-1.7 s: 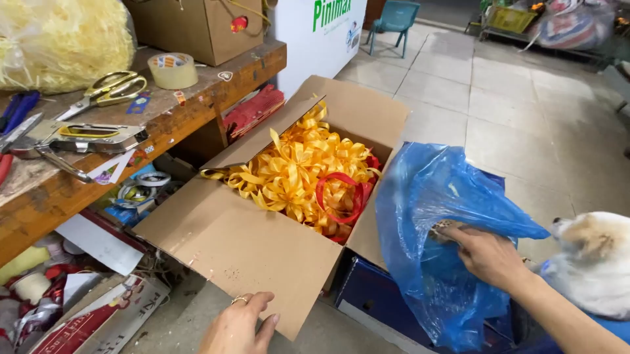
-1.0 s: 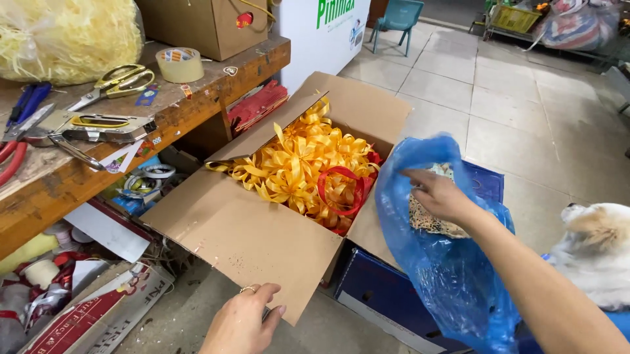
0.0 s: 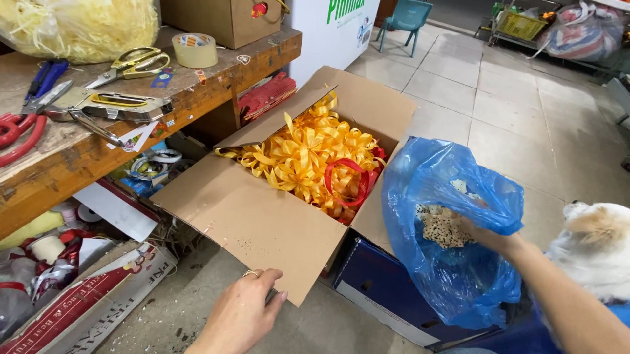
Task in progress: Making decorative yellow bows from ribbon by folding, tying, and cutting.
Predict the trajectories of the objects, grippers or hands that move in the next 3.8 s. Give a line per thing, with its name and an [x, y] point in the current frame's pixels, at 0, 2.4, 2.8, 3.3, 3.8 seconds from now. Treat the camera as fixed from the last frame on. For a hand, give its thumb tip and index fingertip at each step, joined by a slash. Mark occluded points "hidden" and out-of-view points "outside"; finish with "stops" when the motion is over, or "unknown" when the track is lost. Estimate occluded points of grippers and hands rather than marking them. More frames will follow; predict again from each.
blue plastic bag: [451, 234] [435, 258] [435, 258] [435, 258] hidden
sesame rice cracker: [445, 226] [421, 238] [421, 238] hidden hidden
left hand: [282, 295]/[279, 276] [262, 309]/[258, 291] outside/[219, 335] outside outside

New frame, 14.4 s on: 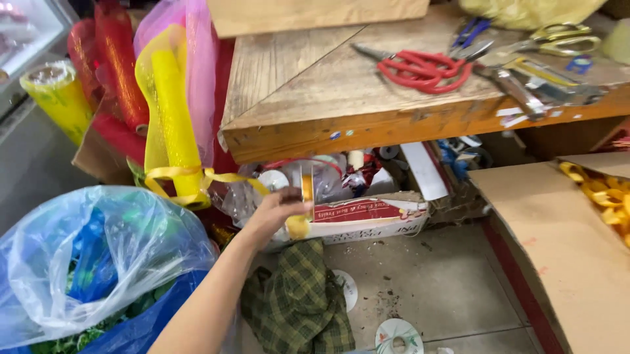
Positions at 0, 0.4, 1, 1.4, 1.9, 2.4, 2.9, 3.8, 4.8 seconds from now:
yellow satin ribbon: [217, 179] [288, 216] [504, 308] [509, 263] [519, 298] [516, 345] [507, 341] [534, 336] [495, 311]
white ribbon spool: [307, 190] [474, 235] [454, 319] [565, 337] stops
left hand: [312, 207]/[305, 197] [443, 223]/[455, 228] [475, 303]/[488, 303] [438, 339]/[444, 327] [553, 349]/outside [551, 337]/[547, 340] [544, 338]/[539, 334] [524, 340]/[522, 334] [500, 312]/[499, 316]

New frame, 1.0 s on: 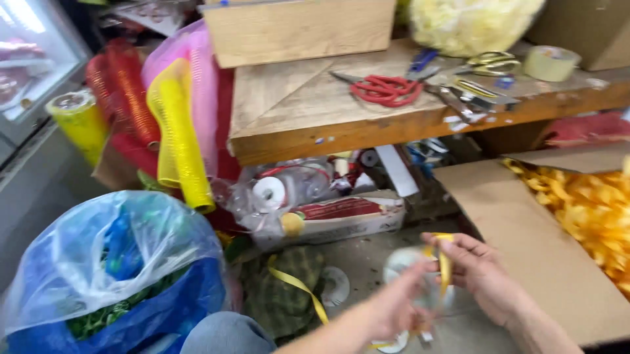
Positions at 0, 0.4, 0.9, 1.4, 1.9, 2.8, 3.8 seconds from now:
yellow satin ribbon: [443, 261] [439, 223] [441, 241] [438, 271] [436, 273] [456, 270] [430, 256]
white ribbon spool: [408, 273] [476, 268] stops
left hand: [421, 258]/[436, 262] [386, 270]/[393, 267] [462, 271]/[462, 277] [458, 261]/[458, 266] [454, 263]/[453, 263] [447, 271]/[448, 270] [433, 256]/[433, 260]
right hand: [442, 247]/[428, 242] [498, 177]/[493, 173] [465, 249]/[450, 261] [482, 277]/[484, 246] [467, 264]/[461, 250] [485, 252]/[473, 256] outside

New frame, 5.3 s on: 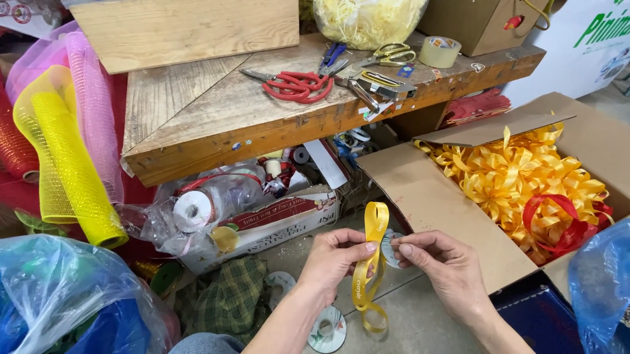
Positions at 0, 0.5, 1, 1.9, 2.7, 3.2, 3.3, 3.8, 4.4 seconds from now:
yellow satin ribbon: [370, 251] [372, 251] [374, 251] [376, 248] [388, 251] [426, 239] [450, 250] [489, 256] [432, 233]
left hand: [377, 248]/[372, 241] [376, 246]/[375, 242] [375, 243]/[378, 240] [373, 243]/[369, 227] [384, 251]/[368, 225] [403, 269]/[412, 277] [408, 304]/[416, 302] [397, 330]/[405, 299] [332, 230]/[341, 239]
right hand: [403, 250]/[398, 243] [390, 261]/[387, 252] [385, 257]/[384, 255] [397, 251]/[396, 249] [391, 252]/[384, 246] [440, 218]/[436, 209] [482, 203]/[483, 195] [554, 199]/[563, 193] [520, 225]/[510, 227]

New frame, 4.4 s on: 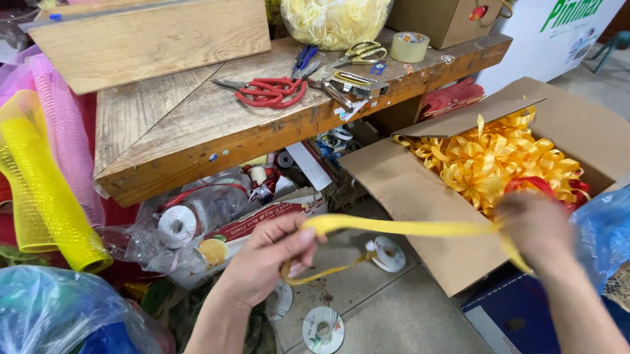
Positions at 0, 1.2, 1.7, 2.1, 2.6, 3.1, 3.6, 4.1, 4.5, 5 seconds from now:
yellow satin ribbon: [413, 228] [365, 267] [375, 266] [377, 268] [374, 264] [381, 276] [394, 277] [385, 264] stops
left hand: [310, 236]/[320, 244] [342, 245]/[341, 242] [361, 268]/[362, 245] [364, 271]/[365, 244] [364, 268]/[366, 241] [374, 280]/[380, 245] [367, 272]/[369, 264] [366, 266]/[365, 253] [370, 272]/[375, 248] [373, 271]/[374, 242]
right hand: [500, 212]/[491, 214] [380, 265]/[376, 266] [382, 257]/[373, 255] [384, 257]/[374, 248] [380, 258]/[371, 251] [370, 268]/[363, 257] [390, 274]/[380, 271] [387, 262]/[382, 259] [385, 263]/[378, 259] [379, 261]/[378, 257]

